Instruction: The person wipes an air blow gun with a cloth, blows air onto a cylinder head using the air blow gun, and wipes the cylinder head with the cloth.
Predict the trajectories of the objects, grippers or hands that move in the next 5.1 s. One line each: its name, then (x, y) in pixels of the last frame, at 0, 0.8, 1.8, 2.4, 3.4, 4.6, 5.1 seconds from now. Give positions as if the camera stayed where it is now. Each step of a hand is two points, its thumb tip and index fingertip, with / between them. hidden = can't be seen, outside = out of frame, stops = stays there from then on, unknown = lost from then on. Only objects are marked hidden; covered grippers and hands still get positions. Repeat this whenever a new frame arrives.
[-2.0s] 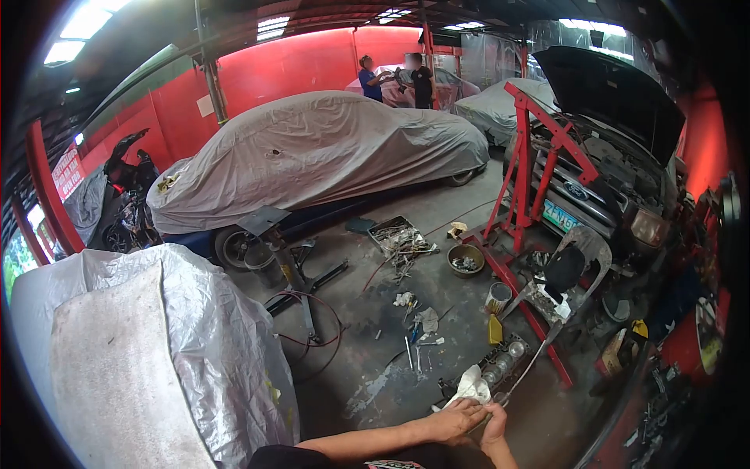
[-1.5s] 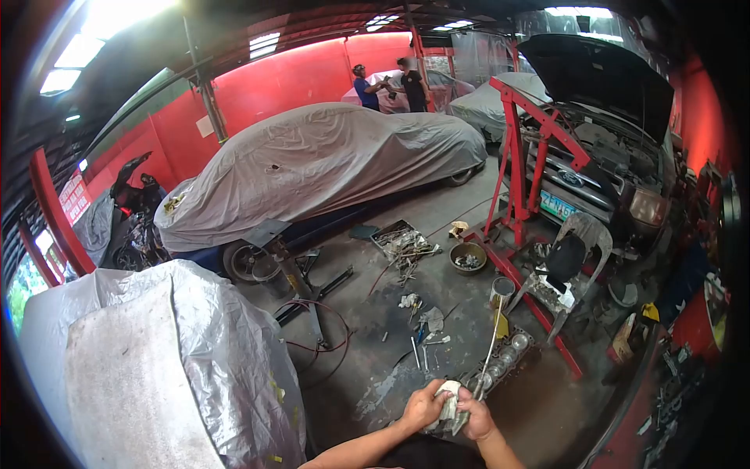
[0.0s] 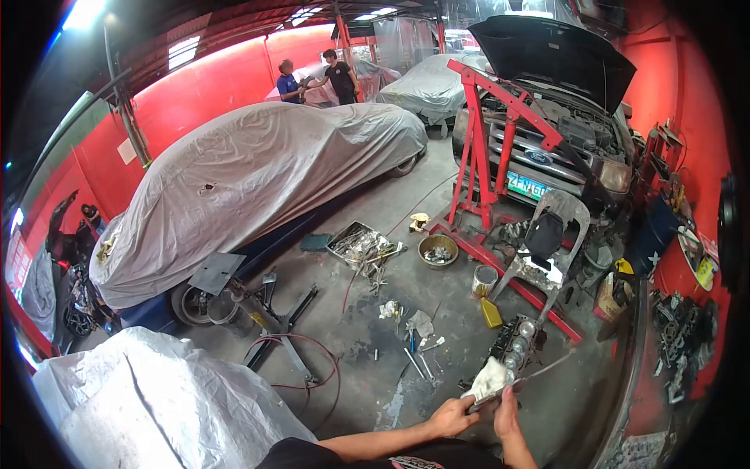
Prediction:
metal air blow gun with long nozzle: (509, 388) (431, 362) (448, 346) (443, 368) (461, 356) outside (575, 444)
white cloth: (490, 380) hidden (524, 381) outside hidden outside outside
left hand: (479, 416)/(477, 404) (439, 398)/(431, 383) (436, 374)/(439, 366) (436, 398)/(434, 395) (440, 385)/(443, 365) outside (563, 451)/(563, 451)
right hand: (510, 387)/(493, 378) outside (586, 410)/(572, 417) outside (512, 463)/(502, 465) unknown

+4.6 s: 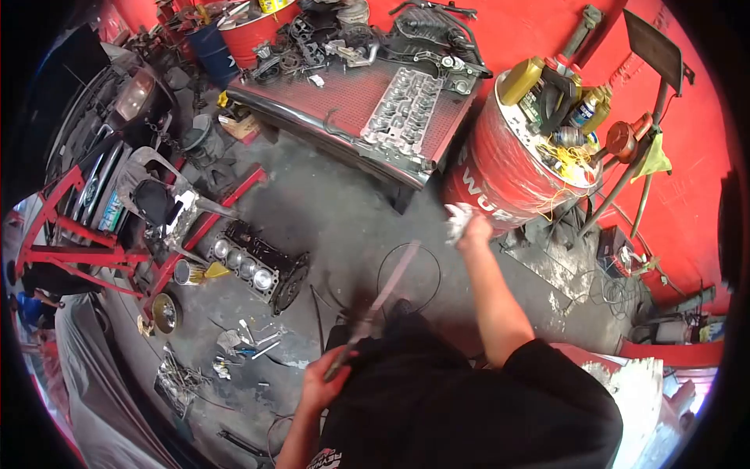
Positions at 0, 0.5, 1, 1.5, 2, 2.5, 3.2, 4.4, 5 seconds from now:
metal air blow gun with long nozzle: (362, 328) (312, 244) (395, 217) (401, 211) (365, 276) (353, 289) (329, 317) (399, 197) (356, 200)
white cloth: (459, 222) (434, 298) (446, 213) (403, 194) (401, 170) (397, 172) (400, 172) (435, 195) (396, 225)
left hand: (350, 370)/(350, 350) (313, 264)/(319, 259) (403, 234)/(399, 233) (407, 222)/(408, 227) (378, 292)/(374, 292) (365, 306)/(365, 310) (339, 331)/(339, 333) (405, 216)/(401, 218) (366, 226)/(363, 224)
right hand: (473, 208)/(460, 204) (430, 287)/(437, 283) (439, 208)/(443, 200) (394, 174)/(395, 180) (405, 181)/(403, 177) (395, 189)/(386, 183) (396, 168)/(407, 163) (435, 187)/(437, 180) (395, 216)/(394, 214)

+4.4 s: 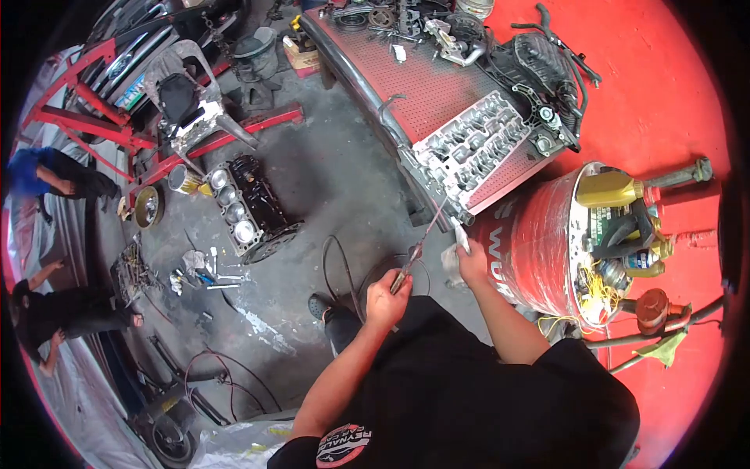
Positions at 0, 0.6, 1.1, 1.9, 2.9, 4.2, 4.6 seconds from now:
metal air blow gun with long nozzle: (415, 252) (365, 240) (378, 216) (370, 217) stops
white cloth: (455, 254) (398, 263) (389, 191) (389, 194) (424, 224) (441, 196) (443, 198)
left hand: (410, 278)/(403, 276) (360, 278)/(358, 270) (375, 242)/(373, 240) (365, 243)/(369, 248) (361, 241)/(368, 240) (369, 241)/(372, 245) (367, 245)/(370, 245)
right hand: (459, 248)/(465, 238) (402, 255)/(402, 249) (407, 168)/(400, 173) (396, 172)/(391, 174) (417, 209)/(423, 208) (430, 176)/(430, 147) (436, 177)/(438, 147)

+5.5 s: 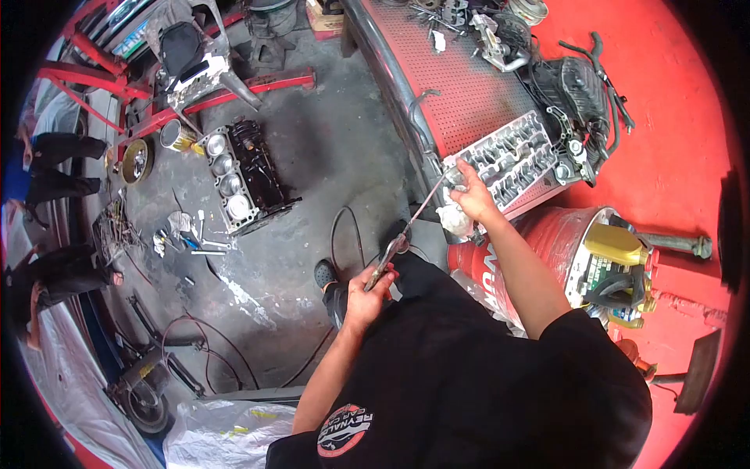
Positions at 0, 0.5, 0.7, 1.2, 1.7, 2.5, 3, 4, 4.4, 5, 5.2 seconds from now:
metal air blow gun with long nozzle: (397, 244) (389, 233) (393, 232) (481, 178) (507, 157) (501, 144) (537, 146) (428, 207) (377, 258) (424, 264) (419, 255)
white cloth: (454, 218) (456, 287) (455, 287) (452, 278) (467, 280) (461, 301) (498, 287) (503, 273) (469, 271) (464, 346) (454, 358)
left hand: (392, 273)/(392, 267) (380, 258)/(383, 264) (385, 262)/(385, 260) (477, 194)/(460, 192) (502, 172)/(484, 161) (492, 145)/(478, 138) (534, 157)/(517, 153) (418, 247)/(412, 235) (364, 282)/(364, 278) (413, 282)/(402, 282) (407, 273)/(398, 275)
right hand: (452, 193)/(460, 159) (454, 269)/(458, 251) (449, 273)/(452, 263) (448, 265)/(447, 259) (469, 264)/(464, 266) (458, 300)/(464, 295) (504, 281)/(505, 284) (508, 273)/(509, 268) (476, 269)/(478, 255) (462, 343)/(466, 331) (456, 356)/(461, 346)

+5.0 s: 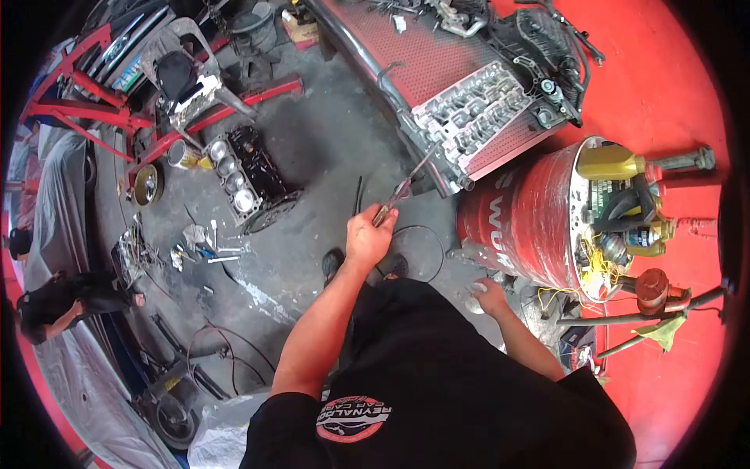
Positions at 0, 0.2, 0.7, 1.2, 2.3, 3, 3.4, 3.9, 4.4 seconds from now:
metal air blow gun with long nozzle: (401, 191) (395, 185) (350, 195) (235, 269) (379, 182) (366, 185) (367, 182) (372, 180) (360, 169)
white cloth: (476, 298) (468, 313) (445, 229) (444, 146) (423, 352) (430, 355) (425, 357) (415, 357) (416, 358)
left hand: (393, 210)/(385, 214) (387, 203)/(380, 209) (340, 218)/(336, 211) (238, 282)/(241, 284) (371, 201)/(369, 203) (360, 205)/(358, 211) (361, 194)/(357, 201) (366, 201)/(362, 202) (354, 188)/(353, 194)
right hand: (473, 293)/(475, 282) (469, 309)/(473, 299) (462, 215)/(472, 209) (430, 157)/(432, 148) (429, 354)/(427, 354) (427, 358)/(434, 354) (420, 360)/(430, 359) (409, 360)/(420, 357) (410, 362)/(421, 362)

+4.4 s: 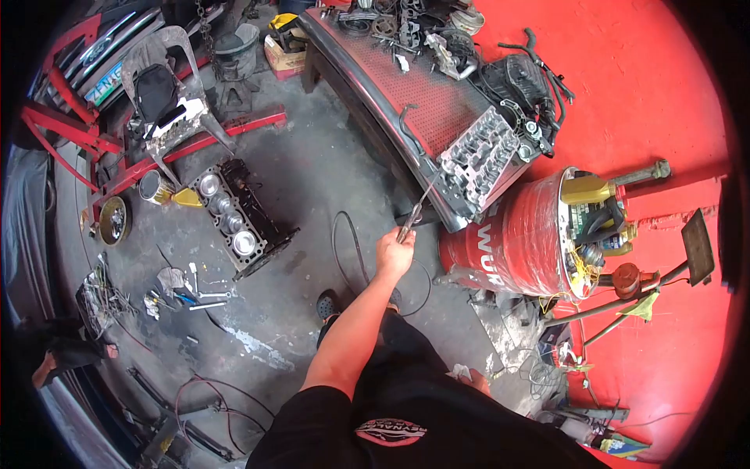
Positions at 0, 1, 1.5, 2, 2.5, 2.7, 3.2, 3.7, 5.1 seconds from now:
metal air blow gun with long nozzle: (415, 213) (411, 218) (401, 190) (407, 199) (418, 210) (421, 210) (401, 204) (405, 210) (411, 213)
white cloth: (461, 374) (450, 338) (413, 341) (404, 360) (446, 378) (446, 384) (446, 379) (443, 362) (457, 195)
left hand: (412, 231)/(407, 237) (402, 237)/(394, 240) (389, 207)/(384, 204) (393, 219)/(390, 212) (414, 228)/(412, 232) (416, 229)/(415, 233) (394, 223)/(395, 224) (401, 232)/(399, 238) (407, 233)/(409, 240)
right hand: (459, 378)/(464, 377) (456, 331)/(456, 332) (421, 338)/(421, 344) (411, 362)/(411, 366) (451, 378)/(448, 381) (452, 385)/(449, 388) (451, 379)/(447, 382) (445, 364)/(444, 366) (452, 177)/(452, 156)

